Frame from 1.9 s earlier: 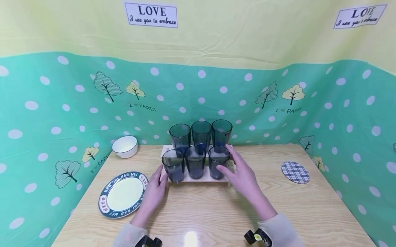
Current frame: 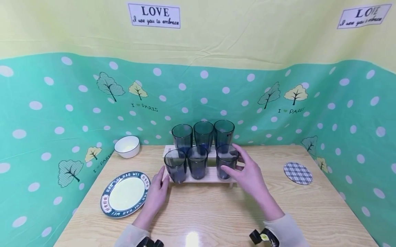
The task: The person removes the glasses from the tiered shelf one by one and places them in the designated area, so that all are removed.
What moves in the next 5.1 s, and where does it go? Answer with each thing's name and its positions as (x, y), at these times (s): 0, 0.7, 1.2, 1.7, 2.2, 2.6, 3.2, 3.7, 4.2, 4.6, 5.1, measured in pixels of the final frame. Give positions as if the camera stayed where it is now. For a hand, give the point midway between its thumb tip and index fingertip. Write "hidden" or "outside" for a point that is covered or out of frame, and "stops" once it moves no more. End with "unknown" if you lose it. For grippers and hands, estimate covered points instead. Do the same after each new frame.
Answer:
dark tinted glass: (226, 161) (243, 158) (252, 153) (253, 151) (249, 154) stops
right hand: (225, 156) (243, 151) (254, 147) (255, 144) (251, 147) (250, 150) (250, 150) (250, 150) (252, 143) (247, 142) (227, 148)

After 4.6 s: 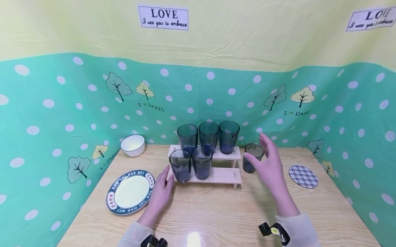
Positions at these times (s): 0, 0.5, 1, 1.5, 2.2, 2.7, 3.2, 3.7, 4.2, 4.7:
dark tinted glass: (202, 163) (202, 163) (202, 163) (202, 163) (202, 163) (202, 163) (202, 163) (204, 163) (214, 162) (231, 162)
right hand: (252, 143) (232, 149) (213, 151) (204, 156) (199, 160) (200, 161) (200, 161) (201, 160) (212, 160) (230, 159)

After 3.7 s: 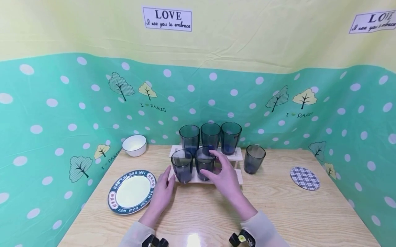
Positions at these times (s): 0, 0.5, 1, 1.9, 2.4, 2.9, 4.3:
dark tinted glass: (205, 163) (215, 163) (232, 163) (265, 160) (275, 157) (277, 158) (273, 161)
right hand: (203, 161) (214, 161) (232, 160) (266, 157) (278, 152) (280, 154) (275, 157)

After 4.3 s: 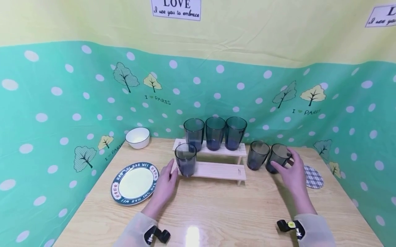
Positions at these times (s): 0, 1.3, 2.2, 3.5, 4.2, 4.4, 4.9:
right hand: (280, 155) (239, 145) (197, 152) (185, 156) (185, 156) (185, 157) (189, 160)

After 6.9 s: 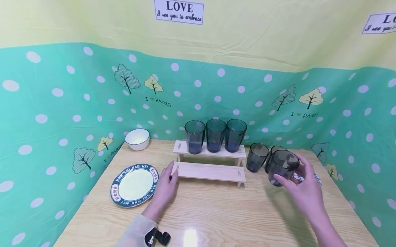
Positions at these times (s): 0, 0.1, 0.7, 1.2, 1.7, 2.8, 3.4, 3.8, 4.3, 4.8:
dark tinted glass: (283, 168) (287, 167) (302, 160) (301, 161) stops
right hand: (286, 166) (291, 165) (308, 157) (308, 157) (301, 157) (303, 160) (304, 159) (309, 150) (286, 140) (262, 135)

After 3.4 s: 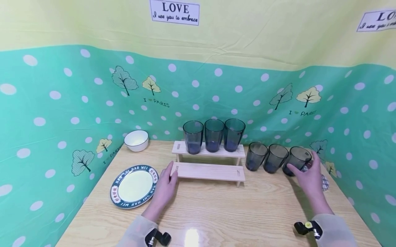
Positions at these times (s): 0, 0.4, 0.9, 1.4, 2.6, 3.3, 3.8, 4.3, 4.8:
dark tinted glass: (234, 135) (234, 135) (234, 135) (234, 135) (233, 135) (233, 135) (234, 135) (238, 139) (241, 147)
right hand: (303, 157) (307, 148) (284, 138) (260, 134) (233, 128) (233, 127) (234, 128) (238, 132) (241, 141)

